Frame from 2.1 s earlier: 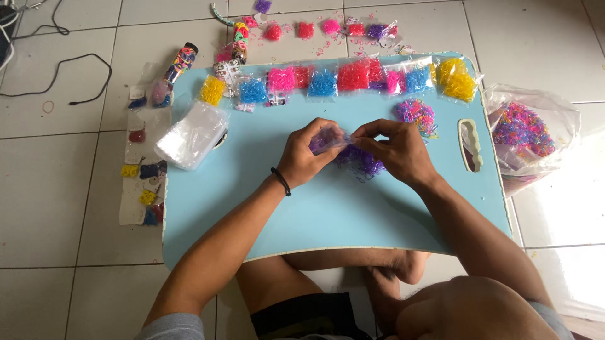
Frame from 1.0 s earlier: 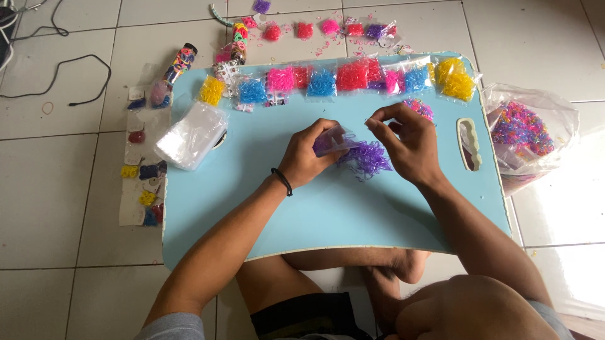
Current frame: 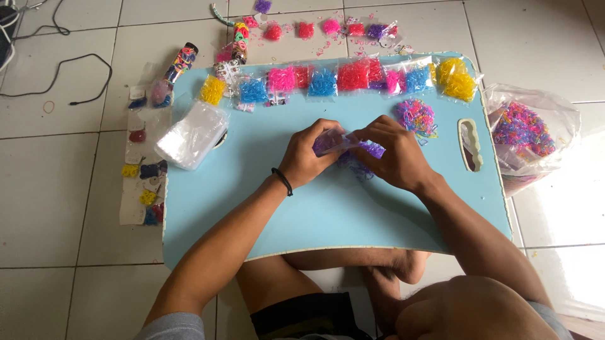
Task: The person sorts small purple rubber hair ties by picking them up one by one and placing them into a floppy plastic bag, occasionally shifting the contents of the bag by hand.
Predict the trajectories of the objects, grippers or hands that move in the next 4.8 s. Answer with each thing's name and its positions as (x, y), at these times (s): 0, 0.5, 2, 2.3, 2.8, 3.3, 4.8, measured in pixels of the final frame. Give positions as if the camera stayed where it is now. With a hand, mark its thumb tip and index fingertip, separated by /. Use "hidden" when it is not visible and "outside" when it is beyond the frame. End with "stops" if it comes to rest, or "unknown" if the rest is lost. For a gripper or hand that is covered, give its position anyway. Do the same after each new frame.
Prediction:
small clear plastic bag with purple hair ties: (331, 142) (334, 143) (331, 143) (316, 132) (306, 123) (305, 122) (308, 131)
left hand: (342, 147)/(343, 132) (343, 149)/(344, 136) (345, 151)/(343, 136) (335, 133)/(326, 122) (324, 121)/(313, 113) (323, 121)/(312, 113) (328, 125)/(317, 117)
right hand: (353, 148)/(353, 141) (359, 137)/(360, 134) (356, 143)/(355, 122) (355, 143)/(354, 109) (332, 154)/(333, 151) (343, 192)/(362, 137) (322, 163)/(322, 147)

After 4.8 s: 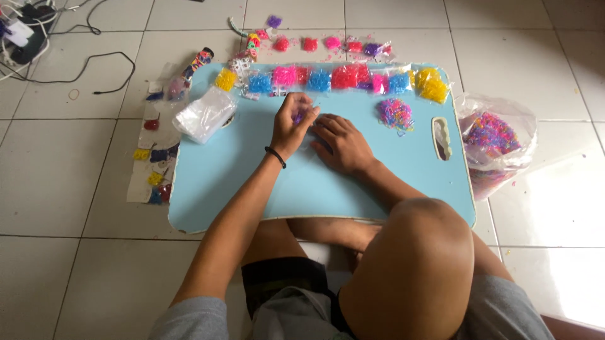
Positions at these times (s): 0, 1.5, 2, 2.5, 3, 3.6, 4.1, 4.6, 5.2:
small clear plastic bag with purple hair ties: (302, 113) (318, 94) (318, 97) (320, 96) (320, 97) (320, 97) (320, 97) (325, 103) (328, 110)
left hand: (318, 109)/(310, 103) (332, 94)/(328, 86) (331, 96)/(327, 89) (333, 97)/(329, 90) (333, 97)/(330, 91) (332, 98)/(329, 92) (333, 98)/(330, 92) (337, 110)/(334, 100) (343, 117)/(338, 107)
right hand: (312, 143)/(313, 130) (326, 133)/(330, 116) (333, 122)/(332, 121) (333, 117)/(334, 114) (334, 120)/(333, 119) (334, 121)/(332, 120) (336, 121)/(334, 118) (342, 124)/(354, 124) (342, 123)/(355, 128)

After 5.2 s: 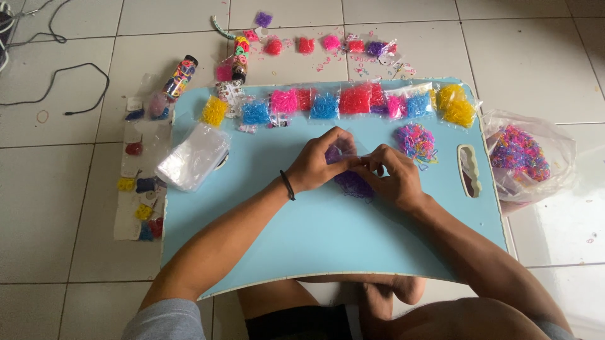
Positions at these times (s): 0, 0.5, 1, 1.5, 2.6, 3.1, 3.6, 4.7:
small clear plastic bag with purple hair ties: (341, 151) (338, 147) (332, 140) (335, 144) (348, 155) (344, 154) (347, 164) (349, 152)
left hand: (360, 161)/(354, 148) (355, 153)/(349, 145) (347, 141)/(340, 134) (349, 149)/(345, 142) (359, 162)/(358, 148) (358, 162)/(357, 148) (355, 172)/(361, 152) (349, 147)/(354, 139)
right hand: (358, 165)/(374, 172) (359, 159)/(369, 161) (364, 150)/(362, 147) (357, 162)/(358, 152) (379, 153)/(373, 146) (365, 166)/(365, 142) (343, 189)/(350, 161) (365, 167)/(363, 148)

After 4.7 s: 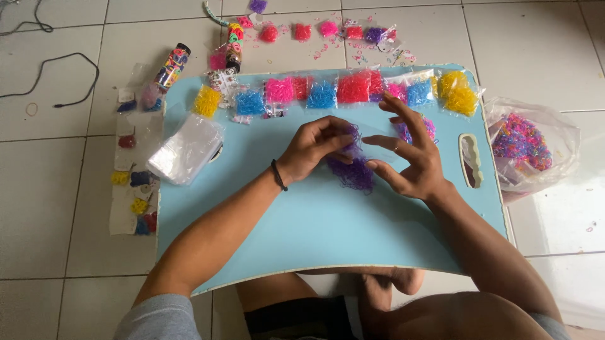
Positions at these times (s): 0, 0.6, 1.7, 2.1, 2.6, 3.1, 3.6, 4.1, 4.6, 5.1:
right hand: (366, 160)/(363, 140) (365, 158)/(360, 132) (356, 163)/(355, 128) (364, 161)/(359, 135) (361, 160)/(359, 134) (367, 154)/(363, 136) (372, 152)/(367, 140) (377, 140)/(373, 137) (370, 150)/(365, 142) (361, 157)/(364, 142)

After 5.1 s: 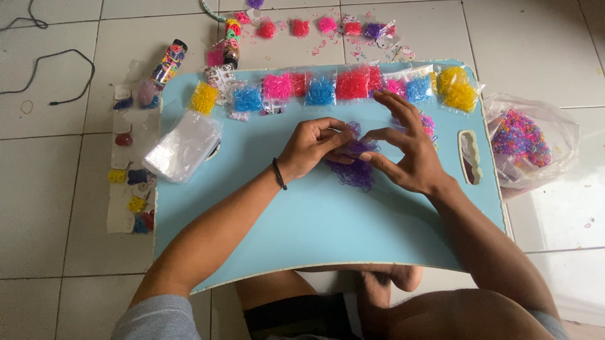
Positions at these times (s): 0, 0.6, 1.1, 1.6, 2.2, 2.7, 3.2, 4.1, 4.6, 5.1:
small clear plastic bag with purple hair ties: (354, 143) (353, 140) (354, 140) (352, 141) (351, 140) (352, 139) (346, 121) (336, 115) (337, 116) (344, 124)
left hand: (351, 135)/(354, 132) (348, 133)/(353, 127) (352, 137)/(356, 128) (352, 143)/(354, 127) (353, 144)/(355, 127) (353, 143)/(354, 125) (337, 118)/(336, 107) (335, 117)/(334, 107) (335, 117)/(335, 109) (342, 126)/(344, 116)
right hand: (359, 153)/(362, 138) (365, 149)/(363, 126) (368, 148)/(365, 140) (366, 151)/(359, 128) (357, 159)/(351, 138) (365, 153)/(361, 148) (396, 141)/(381, 127) (367, 153)/(361, 150) (366, 155)/(364, 153) (383, 132)/(382, 125)

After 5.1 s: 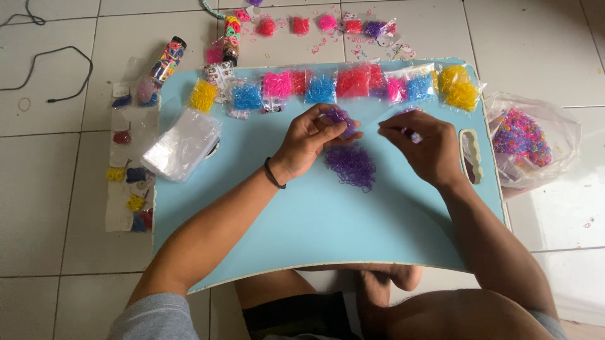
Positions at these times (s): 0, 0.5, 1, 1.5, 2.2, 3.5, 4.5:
small clear plastic bag with purple hair ties: (344, 123) (360, 131) (355, 137) (357, 131) (355, 139) (341, 119) (353, 124)
left hand: (343, 125)/(344, 114) (353, 140)/(356, 127) (355, 145)/(359, 131) (353, 142)/(356, 126) (361, 150)/(360, 138) (343, 127)/(343, 115) (349, 136)/(352, 124)
right hand: (384, 131)/(382, 123) (411, 122)/(408, 117) (378, 149)/(365, 134) (395, 135)/(429, 100) (371, 142)/(375, 135) (370, 145)/(365, 141) (393, 123)/(389, 117)

